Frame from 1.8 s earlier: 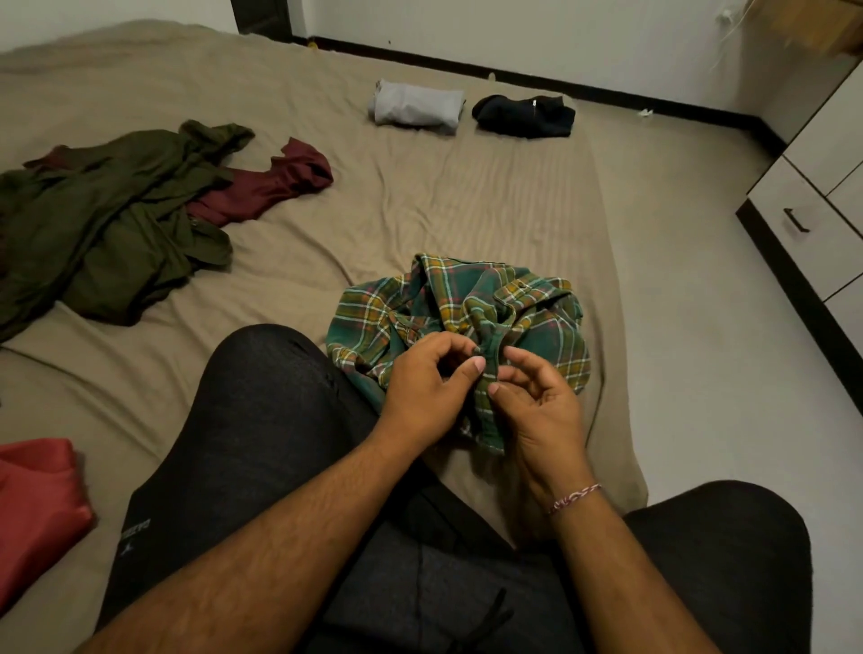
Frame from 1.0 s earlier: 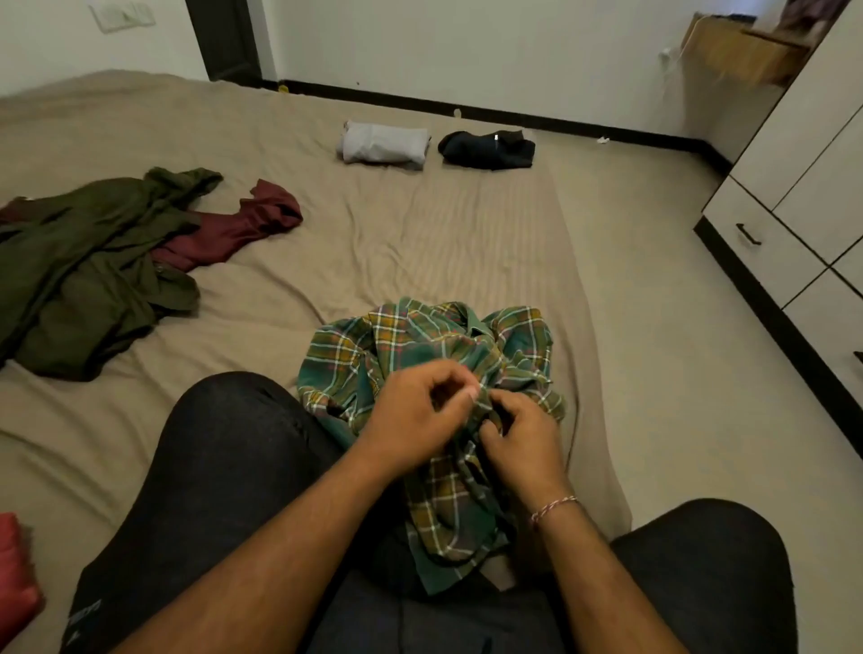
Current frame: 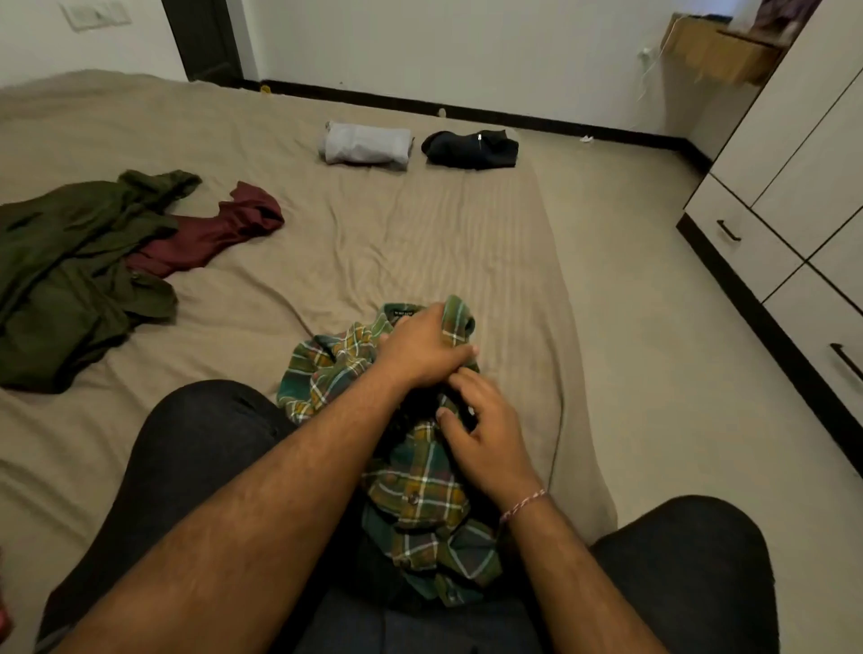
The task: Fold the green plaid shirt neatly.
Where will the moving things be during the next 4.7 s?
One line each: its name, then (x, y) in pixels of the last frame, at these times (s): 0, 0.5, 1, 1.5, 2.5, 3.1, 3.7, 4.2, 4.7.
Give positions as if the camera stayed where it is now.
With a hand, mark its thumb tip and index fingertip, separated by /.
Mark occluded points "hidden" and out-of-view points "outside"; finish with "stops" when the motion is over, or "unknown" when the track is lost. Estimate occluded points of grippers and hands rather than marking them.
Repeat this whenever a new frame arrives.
green plaid shirt: (405, 445) (414, 444) (412, 376) (412, 438) (402, 302) (437, 414) (393, 404) (413, 108) (388, 168)
left hand: (477, 345)/(452, 325) (424, 312)/(428, 314) (316, 291)/(340, 270) (301, 310)/(308, 289) (189, 171)/(178, 116) (383, 310)/(393, 310) (311, 402)/(327, 347) (317, 68)/(320, 27) (228, 209)/(230, 204)
right hand: (443, 411)/(438, 373) (504, 381)/(498, 394) (507, 155)/(485, 167) (427, 351)/(433, 318) (539, 136)/(538, 138) (472, 309)/(476, 309) (434, 402)/(443, 382) (503, 119)/(494, 96) (539, 215)/(531, 221)

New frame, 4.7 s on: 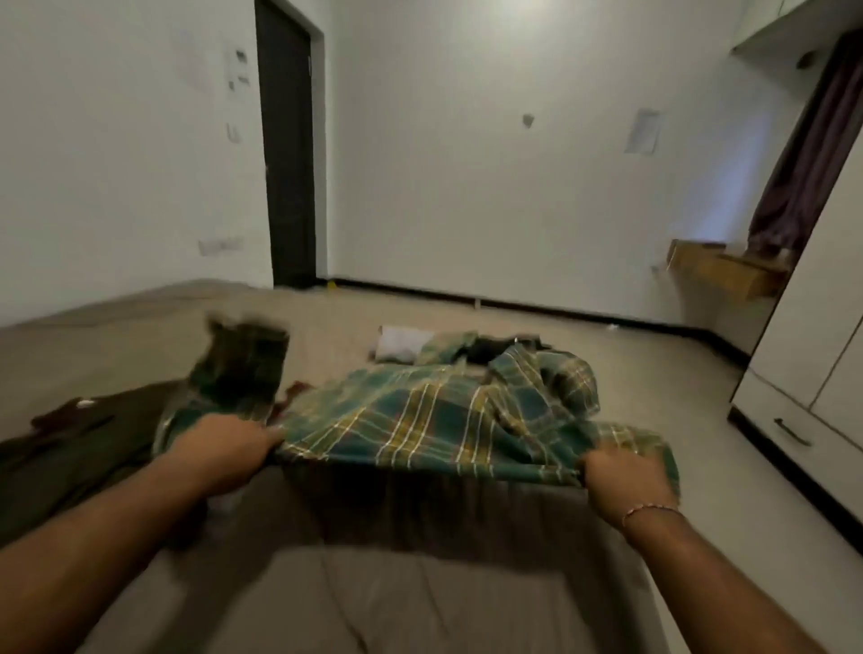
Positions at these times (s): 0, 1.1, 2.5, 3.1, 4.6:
green plaid shirt: (438, 411) (408, 530) (439, 549) (451, 581) (420, 595)
left hand: (282, 451)/(285, 441) (339, 603)/(340, 590) (631, 501)/(615, 496) (538, 601)/(541, 573) outside/(224, 614)
right hand: (591, 463)/(583, 465) outside (642, 626)/(656, 648) outside outside

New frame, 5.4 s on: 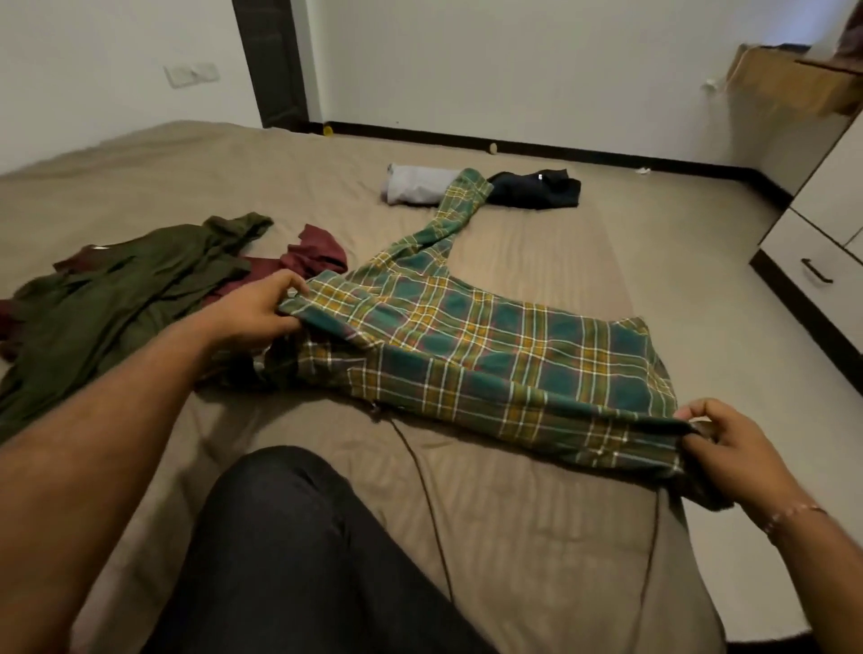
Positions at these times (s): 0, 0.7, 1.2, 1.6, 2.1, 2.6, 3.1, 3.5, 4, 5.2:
green plaid shirt: (465, 357) (488, 347) (486, 348) (470, 374) (472, 393) (453, 380) (468, 380) (486, 396) (477, 400) (458, 394)
left hand: (300, 328)/(312, 297) (401, 409)/(434, 377) (363, 374)/(387, 327) (345, 420)/(375, 376) (243, 392)/(225, 352) (166, 355)/(176, 337) (399, 296)/(414, 294) (381, 420)/(386, 382) (376, 359)/(369, 364) (388, 360)/(374, 365)
right hand: (684, 437)/(674, 428) (561, 462)/(556, 404) (635, 462)/(593, 395) (687, 488)/(632, 430) (406, 469)/(390, 385) (375, 459)/(375, 398) (451, 381)/(427, 392) (500, 526)/(501, 456) (477, 527)/(479, 445) (642, 415)/(642, 409)

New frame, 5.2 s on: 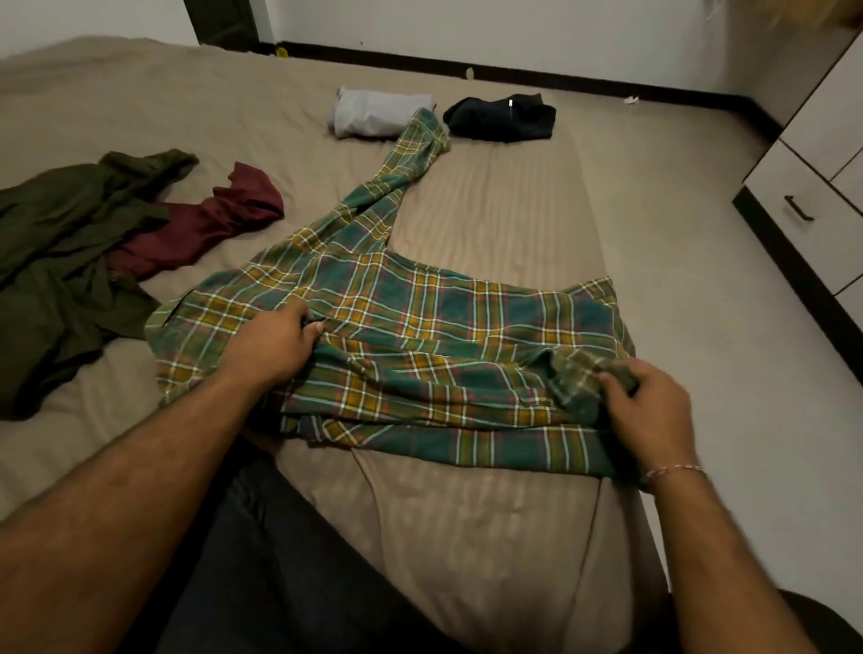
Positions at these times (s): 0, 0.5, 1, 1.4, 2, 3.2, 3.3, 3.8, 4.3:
green plaid shirt: (398, 357) (409, 362) (422, 367) (433, 361) (413, 385) (404, 381) (400, 374) (359, 367) (316, 341)
left hand: (319, 322)/(303, 328) (324, 334)/(303, 331) (404, 267)/(429, 249) (379, 261)/(386, 252) (311, 379)/(306, 361) (572, 507)/(577, 435) (540, 479)/(547, 430) (382, 325)/(373, 325) (363, 310)/(370, 293)
right hand: (599, 374)/(601, 368) (611, 385)/(623, 377) (547, 300)/(538, 283) (556, 280)/(579, 299) (622, 417)/(605, 405) (564, 404)/(555, 363) (548, 434)/(538, 391) (421, 319)/(425, 302) (377, 271)/(365, 251)

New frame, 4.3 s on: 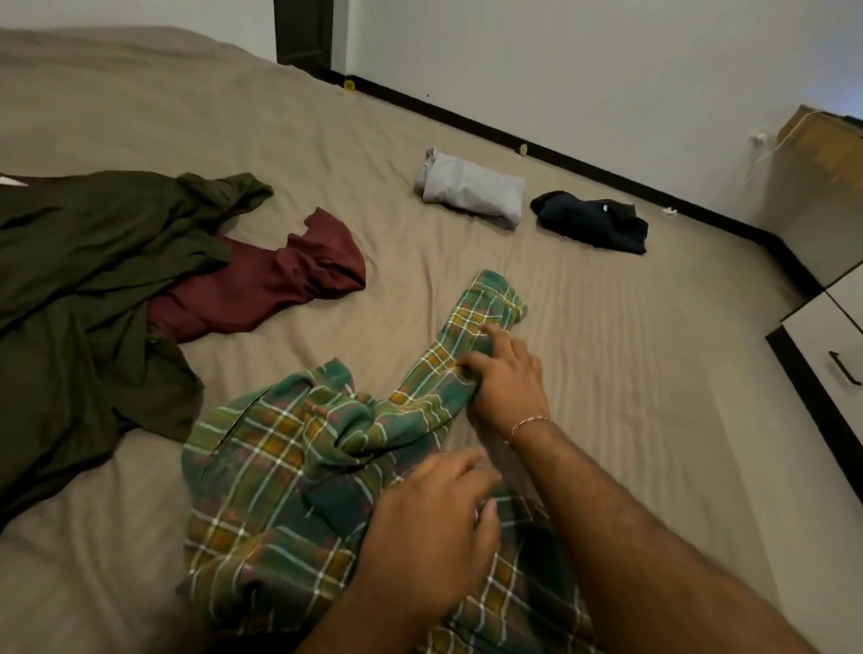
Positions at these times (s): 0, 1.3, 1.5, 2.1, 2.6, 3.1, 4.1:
green plaid shirt: (398, 485) (527, 612) (539, 620) (540, 614) (518, 604) (529, 600) (544, 632)
left hand: (504, 498)/(503, 461) (432, 598)/(433, 512) (497, 621)/(473, 525) (573, 631)/(501, 519) outside outside outside
right hand: (472, 388)/(460, 359) outside outside outside outside outside outside

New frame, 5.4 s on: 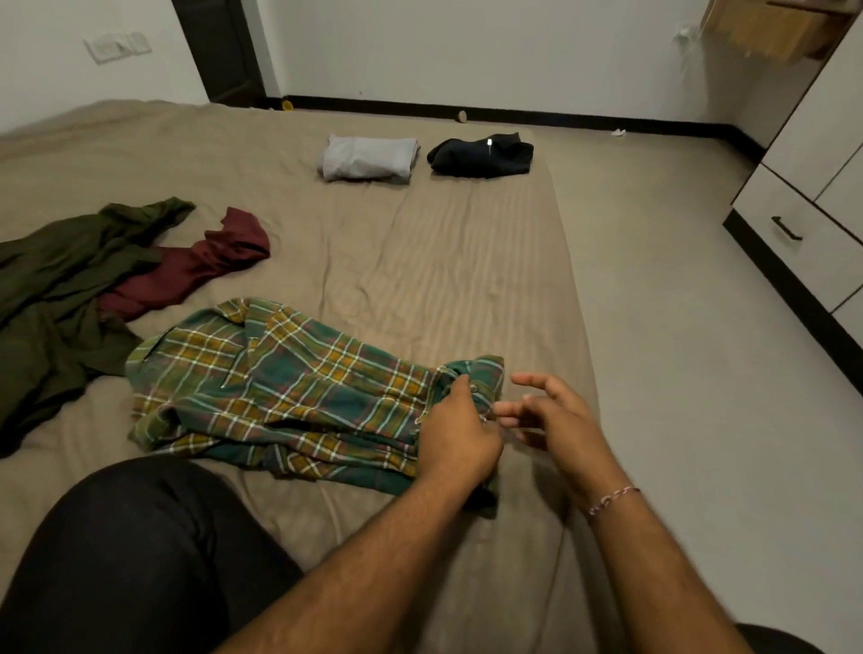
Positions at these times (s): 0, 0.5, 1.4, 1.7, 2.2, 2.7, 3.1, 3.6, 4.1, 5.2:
green plaid shirt: (317, 398) (383, 417) (369, 413) (437, 426) (388, 449) (394, 353) (389, 413) outside outside outside
olive green shirt: (61, 303) (61, 303) (61, 303) (61, 303) (61, 303) (61, 303) (61, 303) (61, 303) (61, 303) outside
left hand: (491, 417)/(476, 384) (463, 405)/(464, 374) (457, 417)/(472, 372) (421, 416)/(421, 377) (361, 439)/(362, 404) (293, 370)/(358, 368) (372, 427)/(370, 416) outside outside (169, 313)/(177, 313)
right hand: (528, 400)/(514, 382) (545, 407)/(555, 395) (529, 378)/(523, 371) (527, 387)/(529, 376) (421, 422)/(414, 429) (392, 442)/(393, 399) (382, 473)/(386, 408) (111, 331)/(153, 302) outside (221, 288)/(183, 291)

